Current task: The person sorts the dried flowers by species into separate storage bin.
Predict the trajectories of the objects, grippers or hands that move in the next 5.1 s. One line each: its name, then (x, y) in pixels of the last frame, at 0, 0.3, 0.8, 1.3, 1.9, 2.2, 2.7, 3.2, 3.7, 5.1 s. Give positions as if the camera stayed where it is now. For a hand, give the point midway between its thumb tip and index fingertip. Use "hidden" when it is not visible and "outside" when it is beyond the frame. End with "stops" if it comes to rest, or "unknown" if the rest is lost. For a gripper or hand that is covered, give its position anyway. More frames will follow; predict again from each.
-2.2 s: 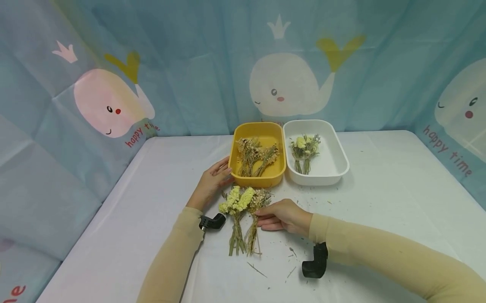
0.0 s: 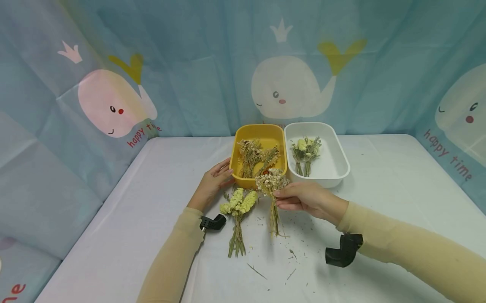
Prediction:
beige dried flower bunch: (273, 193) (268, 174) (263, 161) (261, 150) (260, 148) (257, 150) (258, 153) stops
right hand: (268, 197) (264, 179) (258, 163) (257, 152) (255, 147) (253, 150) (253, 155) (254, 157) (249, 173) (231, 227)

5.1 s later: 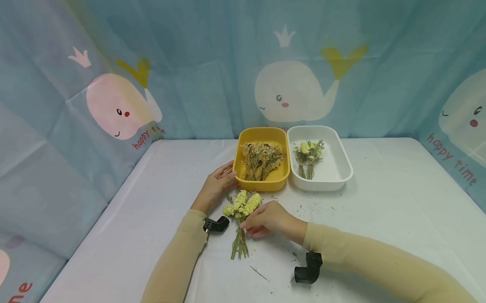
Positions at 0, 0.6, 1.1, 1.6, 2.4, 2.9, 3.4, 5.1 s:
yellow dried flower bunch: (244, 215) (244, 215) (244, 216) (253, 215) (267, 217) (286, 204) (303, 178) (307, 148)
right hand: (234, 228) (231, 228) (232, 228) (241, 226) (260, 228) (277, 216) (294, 191) (300, 153)

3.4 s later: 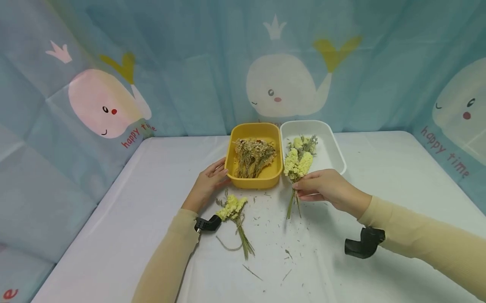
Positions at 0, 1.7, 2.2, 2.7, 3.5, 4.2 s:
yellow dried flower bunch: (296, 175) (301, 144) (296, 150) (291, 152) stops
right hand: (286, 189) (293, 150) (288, 156) (291, 159) (268, 192) (240, 228)

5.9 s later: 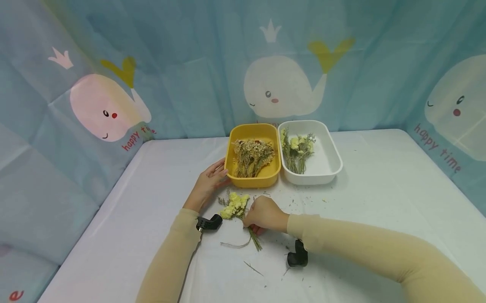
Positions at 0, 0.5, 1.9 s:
yellow dried flower bunch with twine: (241, 215) (250, 219) hidden
right hand: (241, 229) (253, 231) unknown

